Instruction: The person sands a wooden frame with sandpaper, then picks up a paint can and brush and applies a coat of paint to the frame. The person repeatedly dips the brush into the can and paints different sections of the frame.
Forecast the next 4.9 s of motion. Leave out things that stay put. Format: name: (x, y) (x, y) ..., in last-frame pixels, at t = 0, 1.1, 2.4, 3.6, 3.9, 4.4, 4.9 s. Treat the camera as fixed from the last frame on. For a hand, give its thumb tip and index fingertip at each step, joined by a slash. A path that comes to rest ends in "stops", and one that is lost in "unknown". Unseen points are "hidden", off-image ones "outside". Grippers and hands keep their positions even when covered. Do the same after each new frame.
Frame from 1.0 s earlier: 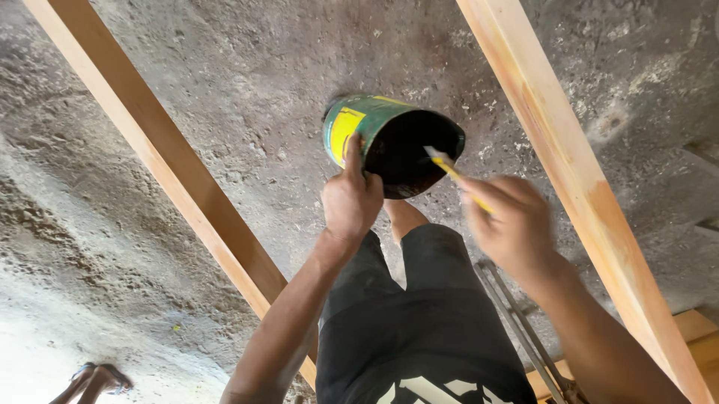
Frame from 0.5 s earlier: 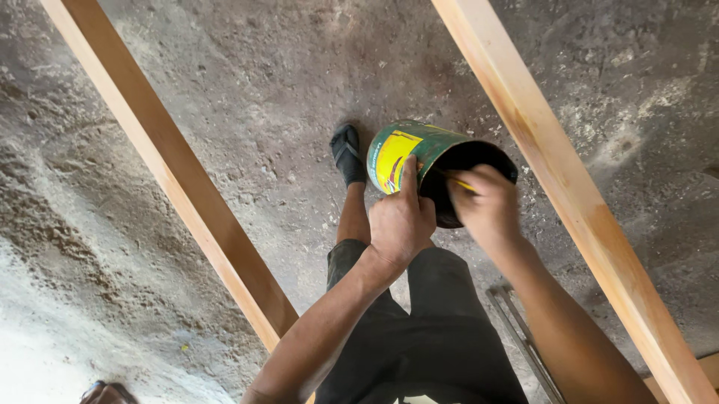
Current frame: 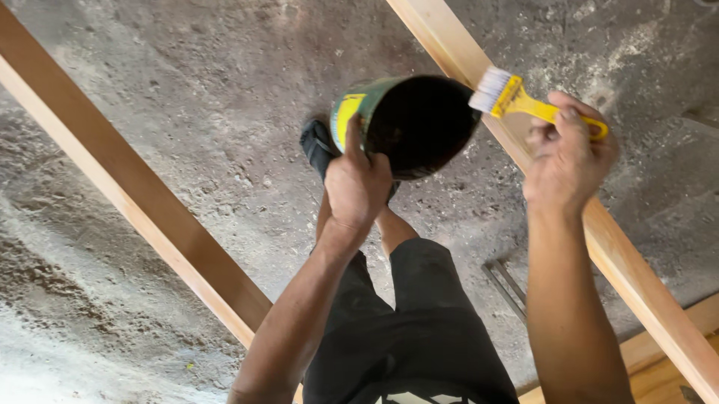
green and yellow paint can: (404, 126) (301, 137) outside outside outside outside outside
yellow-handled paintbrush: (530, 105) outside outside outside outside (415, 20) outside
left hand: (374, 155)/(352, 114) (270, 164)/(250, 132) outside outside outside outside outside
right hand: (567, 111)/(563, 104) outside outside outside outside (430, 25)/(429, 23) outside

